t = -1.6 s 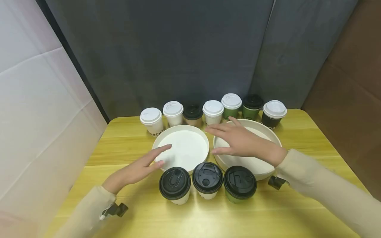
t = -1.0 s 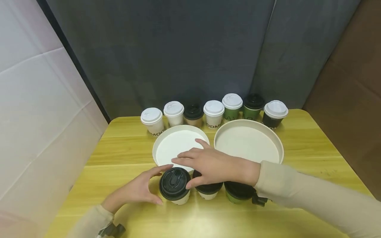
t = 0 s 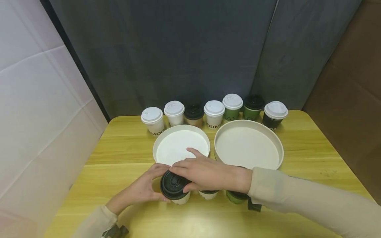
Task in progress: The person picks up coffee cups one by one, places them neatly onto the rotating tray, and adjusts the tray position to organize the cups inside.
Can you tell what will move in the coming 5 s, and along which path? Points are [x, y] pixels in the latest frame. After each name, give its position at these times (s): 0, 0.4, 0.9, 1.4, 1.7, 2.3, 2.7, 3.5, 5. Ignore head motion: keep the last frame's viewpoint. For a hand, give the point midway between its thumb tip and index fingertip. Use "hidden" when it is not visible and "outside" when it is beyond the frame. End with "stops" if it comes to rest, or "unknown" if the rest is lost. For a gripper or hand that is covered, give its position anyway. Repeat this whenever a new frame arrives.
white paper cup with black lid: [176, 186] [176, 186] [174, 181] [172, 165] [173, 157] [174, 151] [174, 152] [175, 154] [174, 155]
left hand: [166, 185] [166, 185] [163, 181] [161, 165] [161, 159] [161, 151] [163, 153] [164, 156] [161, 154]
right hand: [169, 179] [169, 180] [167, 173] [167, 157] [168, 150] [170, 143] [171, 144] [169, 146] [168, 149]

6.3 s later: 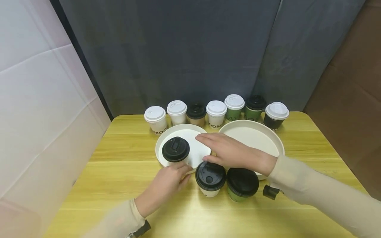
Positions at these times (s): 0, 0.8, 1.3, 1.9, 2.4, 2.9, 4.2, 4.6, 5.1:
white paper cup with black lid: [177, 152] [175, 154] [169, 152] [164, 147] [163, 142] [164, 138] [165, 134] stops
left hand: [183, 173] [184, 174] [175, 175] [160, 173] [153, 167] [149, 162] [147, 152] [174, 165] [190, 177]

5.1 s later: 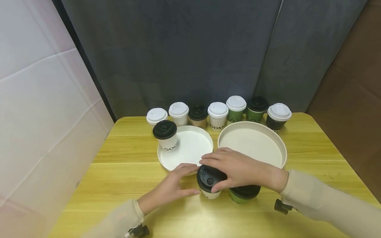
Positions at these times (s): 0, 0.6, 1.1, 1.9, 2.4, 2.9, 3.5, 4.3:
white paper cup with black lid: [212, 181] [212, 181] [211, 181] [208, 175] [200, 166] [192, 157] [181, 152] [173, 151]
left hand: [192, 178] [196, 180] [196, 180] [192, 174] [186, 165] [179, 157] [169, 151] [161, 151]
right hand: [197, 175] [198, 180] [198, 179] [194, 171] [188, 162] [179, 154] [169, 145] [170, 148]

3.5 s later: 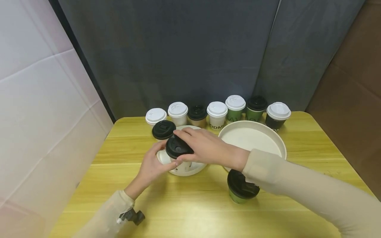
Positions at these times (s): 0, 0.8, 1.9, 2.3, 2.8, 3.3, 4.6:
white paper cup with black lid: [180, 152] [172, 151] [171, 153] [170, 154] [170, 154] [170, 154] [173, 152]
left hand: [168, 151] [161, 151] [159, 154] [159, 154] [158, 154] [159, 153] [174, 147]
right hand: [168, 145] [169, 148] [171, 153] [171, 154] [171, 155] [171, 155] [197, 143]

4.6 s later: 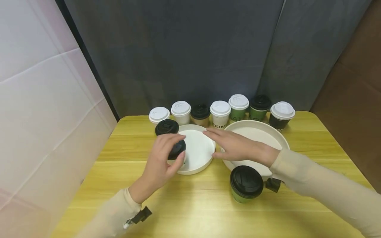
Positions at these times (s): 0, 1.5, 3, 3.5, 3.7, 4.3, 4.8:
white paper cup with black lid: [167, 129] [169, 129] [180, 125] stops
white paper cup with black lid: [176, 151] [172, 151] [166, 141] stops
left hand: [177, 145] [198, 176] [174, 173] [174, 170] [177, 166] [214, 173] [226, 182]
right hand: [200, 142] [204, 151] unknown

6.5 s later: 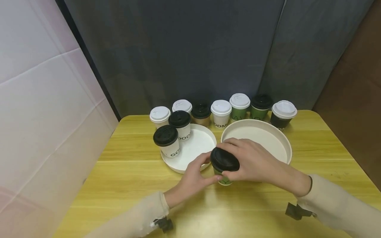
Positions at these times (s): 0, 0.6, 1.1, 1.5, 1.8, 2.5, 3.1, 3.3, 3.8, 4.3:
green paper cup with black lid: [225, 165] [205, 153] [193, 149] [189, 151] [187, 152] [184, 153] stops
left hand: [212, 164] [193, 154] [180, 151] [177, 152] [174, 153] [172, 154] [171, 155] [171, 155] [170, 158] [163, 159]
right hand: [211, 160] [193, 150] [181, 148] [178, 149] [176, 149] [173, 150] [171, 150] [171, 150] [172, 149] [175, 147]

